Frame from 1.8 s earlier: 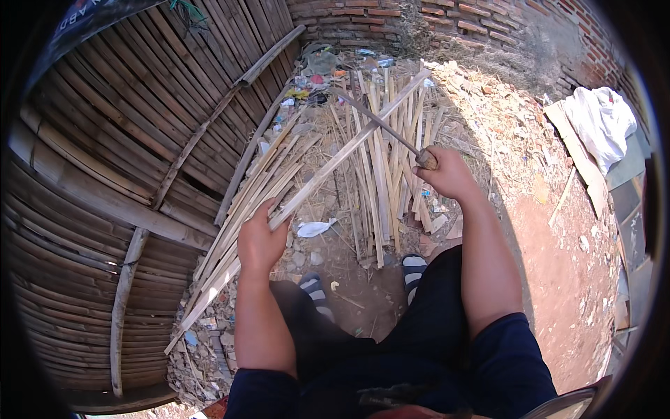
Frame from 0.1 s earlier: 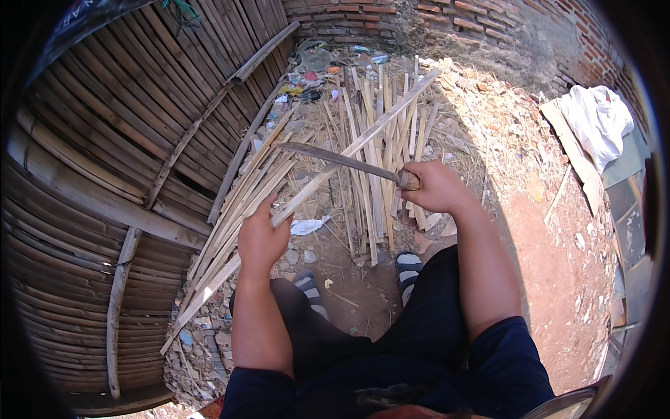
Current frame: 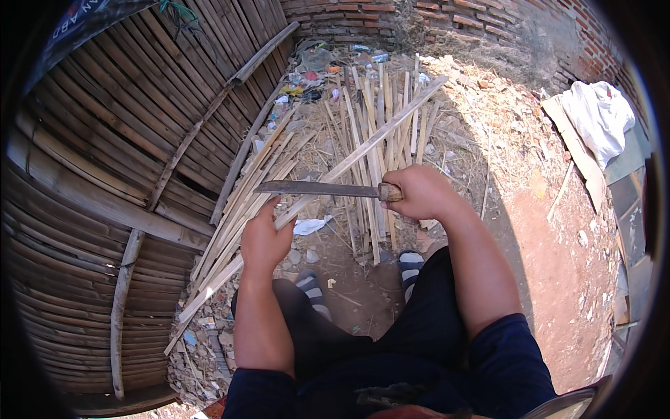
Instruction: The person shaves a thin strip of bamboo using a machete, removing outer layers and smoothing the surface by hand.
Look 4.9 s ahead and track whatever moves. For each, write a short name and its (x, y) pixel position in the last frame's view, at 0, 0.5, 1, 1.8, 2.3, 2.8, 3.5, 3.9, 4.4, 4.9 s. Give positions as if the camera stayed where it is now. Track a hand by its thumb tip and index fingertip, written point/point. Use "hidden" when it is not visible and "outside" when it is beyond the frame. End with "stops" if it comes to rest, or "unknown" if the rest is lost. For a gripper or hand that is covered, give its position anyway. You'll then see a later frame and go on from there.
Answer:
machete with wooden handle: (333, 190) (357, 156) (388, 123) (353, 157) (397, 120) (416, 104) (384, 135) (407, 112) (435, 98) (455, 102)
long thin bamboo strip: (325, 180) (323, 177) (317, 177) (316, 177) (313, 179) (316, 174) (315, 175) (312, 180) (326, 196) (343, 197)
left hand: (293, 219)/(277, 197) (292, 217)/(277, 198) (287, 217)/(272, 199) (290, 215)/(274, 197) (279, 219)/(264, 198) (279, 219)/(263, 199) (286, 217)/(271, 198) (286, 219)/(271, 202) (300, 226)/(282, 204) (316, 224)/(280, 182)
right hand: (391, 204)/(399, 189) (403, 189)/(409, 177) (415, 172)/(425, 164) (400, 190)/(407, 178) (430, 163)/(438, 155) (431, 155)/(439, 149) (416, 177)/(424, 169) (424, 164)/(433, 159) (423, 142)/(424, 141) (434, 132)/(434, 136)

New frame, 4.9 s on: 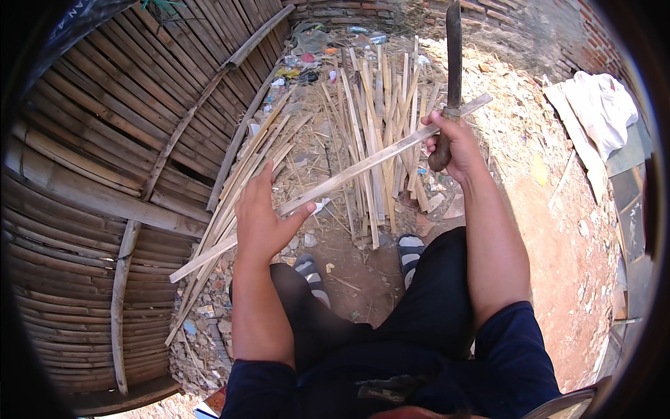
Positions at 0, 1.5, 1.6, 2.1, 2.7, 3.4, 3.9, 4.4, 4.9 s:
machete with wooden handle: (454, 82) (463, 82) (454, 83) (453, 85) (446, 87) (441, 51) (440, 51) (452, 86) (451, 92)
long thin bamboo strip: (337, 180) (366, 165) (360, 167) (385, 168) (372, 175) (377, 172) (378, 170) (377, 170) (385, 166)
left hand: (309, 208)/(271, 166) (284, 366)/(214, 342) (259, 369)/(188, 331) (184, 321)/(252, 214) outside/(328, 242) outside/(329, 184) unknown

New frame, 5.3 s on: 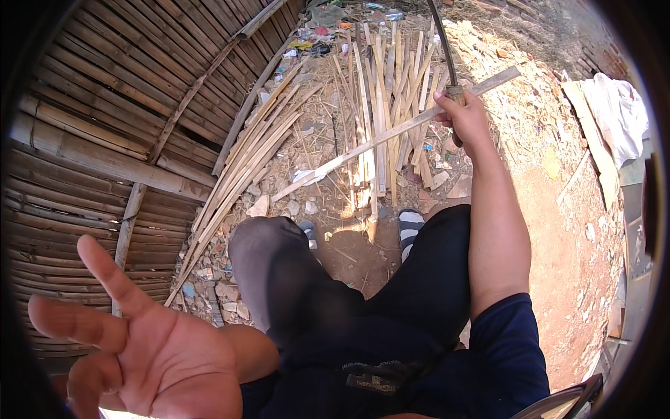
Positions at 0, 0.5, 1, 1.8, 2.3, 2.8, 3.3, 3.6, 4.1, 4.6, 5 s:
machete with wooden handle: (450, 65) (451, 60) (450, 63) (461, 40) (503, 47) (319, 104) (322, 108) (314, 134) (321, 134) (327, 123) (373, 72)
long thin bamboo strip: (394, 132) (393, 132) (393, 133) (407, 125) (347, 110) (323, 118) (324, 118) (334, 115) (337, 115) (332, 113) (320, 108)
right hand: (436, 95)/(440, 99) (437, 95)/(442, 98) (439, 96)/(444, 99) (440, 85)/(447, 88) (475, 77)/(480, 86) (370, 139)/(385, 126) (369, 146)/(383, 134) (368, 154)/(382, 142) (379, 150)/(392, 138) (384, 150)/(392, 136) (410, 122)/(424, 114)

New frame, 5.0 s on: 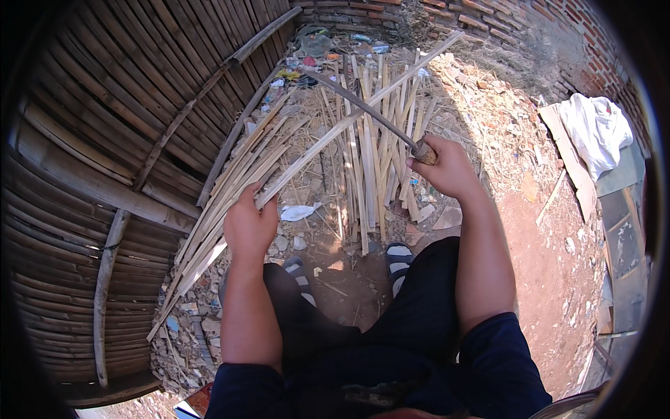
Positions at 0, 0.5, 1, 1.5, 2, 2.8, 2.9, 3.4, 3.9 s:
machete with wooden handle: (373, 113) (374, 112) (326, 168) (334, 160) (389, 109) (319, 168) (314, 174) (314, 176) (325, 161)
left hand: (273, 196)/(257, 185) (264, 197)/(249, 182) (270, 197)/(255, 181) (271, 196)/(255, 181) (262, 196)/(248, 180) (265, 196)/(248, 176) (263, 197)/(247, 176) (267, 197)/(247, 177) (282, 196)/(265, 184)
right hand: (408, 164)/(419, 155) (408, 165)/(419, 155) (385, 189)/(394, 174) (388, 187)/(397, 173) (414, 162)/(424, 154) (380, 190)/(386, 173) (379, 190)/(387, 175) (376, 194)/(381, 178) (383, 184)/(392, 171)

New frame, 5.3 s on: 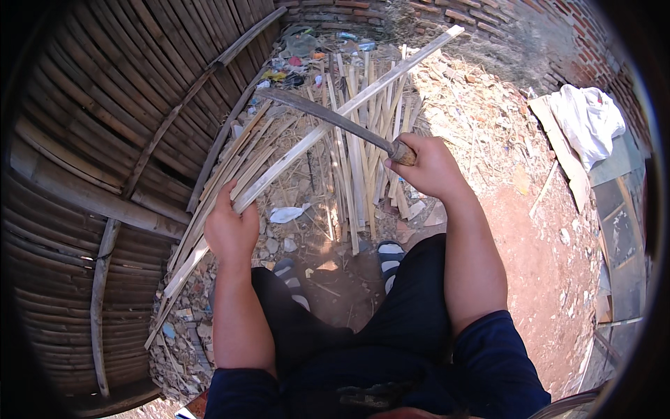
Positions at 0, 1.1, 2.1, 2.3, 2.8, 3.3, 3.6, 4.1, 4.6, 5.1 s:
machete with wooden handle: (340, 122) (334, 132) (314, 153) (307, 158) (297, 183) (301, 178) (332, 126) (321, 142) (305, 177) (295, 193)
long thin bamboo strip: (301, 147) (298, 146) (297, 149) (296, 148) (299, 146) (302, 157) (297, 152) (301, 148) (308, 148) (324, 157)
left hand: (248, 201)/(232, 182) (248, 199)/(232, 184) (251, 202)/(235, 187) (247, 202)/(230, 187) (248, 201)/(231, 187) (248, 202)/(235, 185) (243, 201)/(231, 183) (246, 201)/(231, 185) (253, 199)/(240, 188) (277, 206)/(261, 196)
right hand: (389, 166)/(396, 153) (384, 171)/(389, 156) (370, 182)/(372, 159) (369, 179)/(371, 158) (364, 195)/(364, 177) (363, 195)/(367, 177) (376, 171)/(386, 159) (378, 174)/(385, 162) (369, 188)/(371, 172) (362, 194)/(364, 180)

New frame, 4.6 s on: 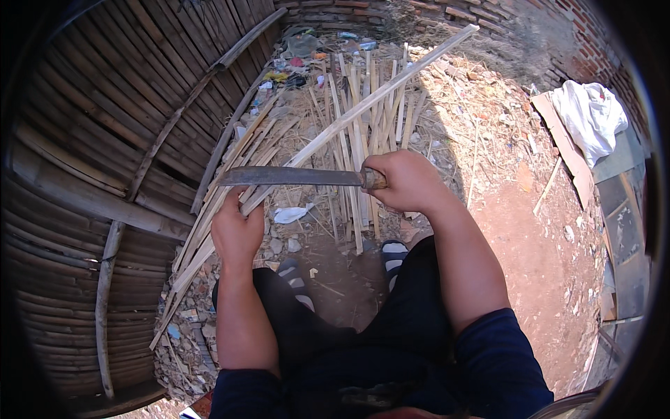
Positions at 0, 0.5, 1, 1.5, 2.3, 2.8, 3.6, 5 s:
machete with wooden handle: (308, 177) (299, 193) (308, 173) (340, 129) (309, 186) (346, 122) (308, 180) (322, 158)
long thin bamboo strip: (311, 148) (327, 157) (329, 164) (309, 149) (307, 148) (300, 146) (313, 155) (303, 150)
left hand: (257, 200)/(244, 189) (281, 206)/(265, 197) (287, 209)/(272, 199) (271, 202)/(258, 196) (263, 202)/(249, 190) (256, 201)/(239, 186) (263, 204)/(246, 187) (248, 203)/(231, 183)
right hand: (372, 188)/(375, 172) (365, 194)/(367, 180) (372, 188)/(373, 172) (390, 167)/(398, 155) (373, 193)/(374, 179) (395, 165)/(400, 150) (377, 187)/(377, 174) (385, 177)/(390, 160)

